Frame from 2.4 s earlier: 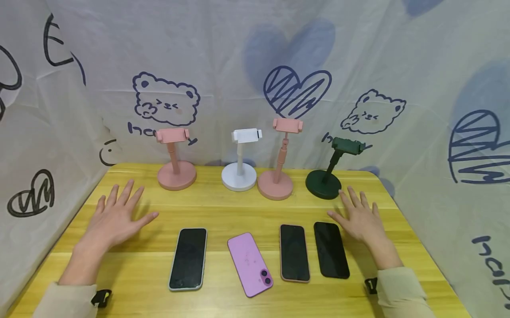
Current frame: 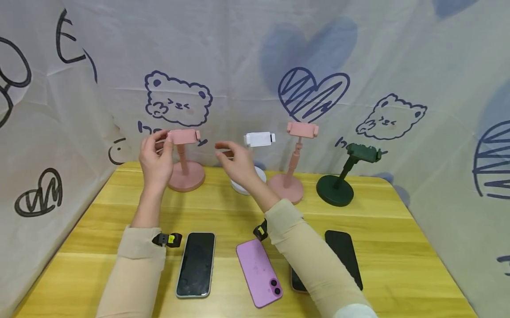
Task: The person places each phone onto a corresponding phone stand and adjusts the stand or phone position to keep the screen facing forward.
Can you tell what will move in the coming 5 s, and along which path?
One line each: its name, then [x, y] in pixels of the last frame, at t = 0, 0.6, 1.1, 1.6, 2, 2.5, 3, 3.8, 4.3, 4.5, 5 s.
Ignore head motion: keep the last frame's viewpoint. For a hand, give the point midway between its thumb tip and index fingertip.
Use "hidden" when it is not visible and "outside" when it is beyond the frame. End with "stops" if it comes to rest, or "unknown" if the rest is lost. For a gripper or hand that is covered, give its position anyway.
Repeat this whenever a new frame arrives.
short pink phone stand: [184, 162] [184, 161] [190, 164] [197, 169] stops
left hand: [171, 134] [171, 135] [177, 137] [183, 142] [183, 142] [192, 149] [195, 148] [196, 154] [195, 153] [196, 153] [183, 149]
right hand: [216, 149] [200, 136] [202, 137] [210, 142] [211, 143] [209, 143] stops

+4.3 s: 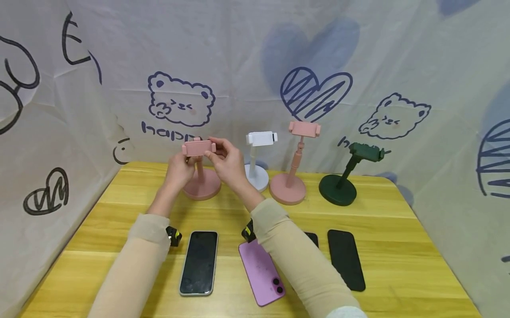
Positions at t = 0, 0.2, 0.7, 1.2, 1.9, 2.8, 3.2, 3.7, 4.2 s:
short pink phone stand: [200, 170] [200, 171] [200, 171] [200, 169] [201, 169] [209, 171] stops
left hand: [198, 153] [199, 153] [185, 148] [180, 153] [194, 181] [219, 234] [219, 240] stops

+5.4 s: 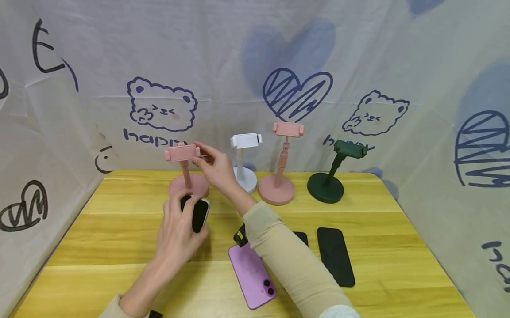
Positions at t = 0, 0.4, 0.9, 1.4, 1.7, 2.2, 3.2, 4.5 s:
phone with pale blue-white case: [191, 217] [188, 201] [188, 189] [199, 188] [207, 192] [215, 195] [223, 187] [224, 189]
left hand: [204, 209] [201, 194] [201, 181] [211, 183] [218, 186] [225, 190] [215, 179] [212, 190]
right hand: [196, 150] [197, 149] [209, 151] [219, 176] [223, 183] [226, 186] [245, 177] [251, 179]

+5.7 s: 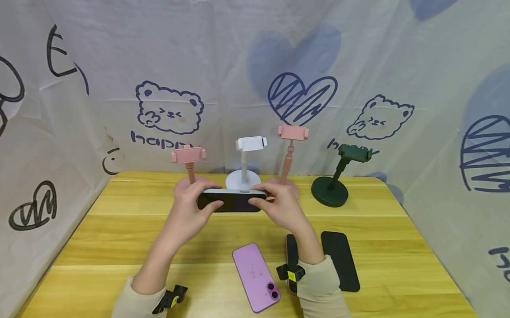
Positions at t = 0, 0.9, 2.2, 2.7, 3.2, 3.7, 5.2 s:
phone with pale blue-white case: [232, 200] [227, 177] [226, 187] [235, 202] [236, 198] [237, 189] [222, 132]
left hand: [221, 194] [221, 183] [221, 188] [225, 202] [226, 198] [217, 185] [177, 153]
right hand: [248, 195] [248, 184] [241, 191] [240, 197] [240, 194] [243, 185] [229, 132]

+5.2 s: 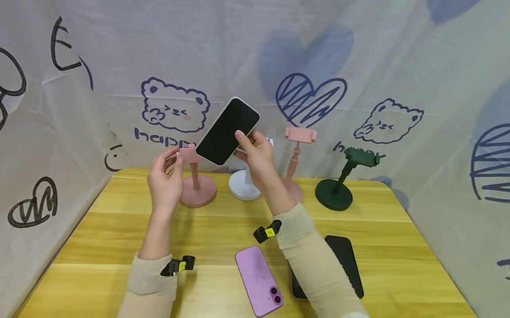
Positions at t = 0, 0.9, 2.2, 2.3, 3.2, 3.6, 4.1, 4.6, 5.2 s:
phone with pale blue-white case: [228, 132] [205, 116] [200, 127] [201, 127] [200, 128] [200, 128] [199, 128] [197, 129] [195, 130]
right hand: [235, 132] [214, 116] [207, 129] [207, 129] [206, 131] [207, 131] [206, 132] [205, 132] [202, 133]

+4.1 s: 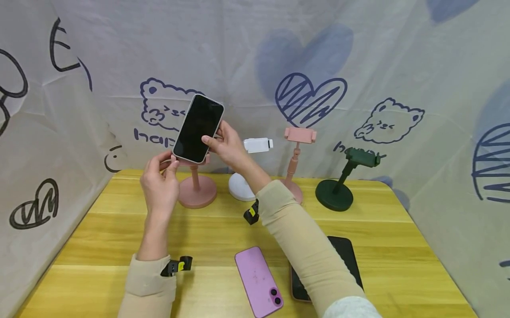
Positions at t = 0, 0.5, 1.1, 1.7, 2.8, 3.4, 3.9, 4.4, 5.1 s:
phone with pale blue-white case: [198, 129] [197, 129] [194, 131] [190, 134] [189, 133] [189, 136] [189, 136] [190, 140] [190, 147]
right hand: [205, 132] [204, 132] [201, 134] [198, 137] [202, 121] [202, 122] [202, 124] [202, 126] [203, 134]

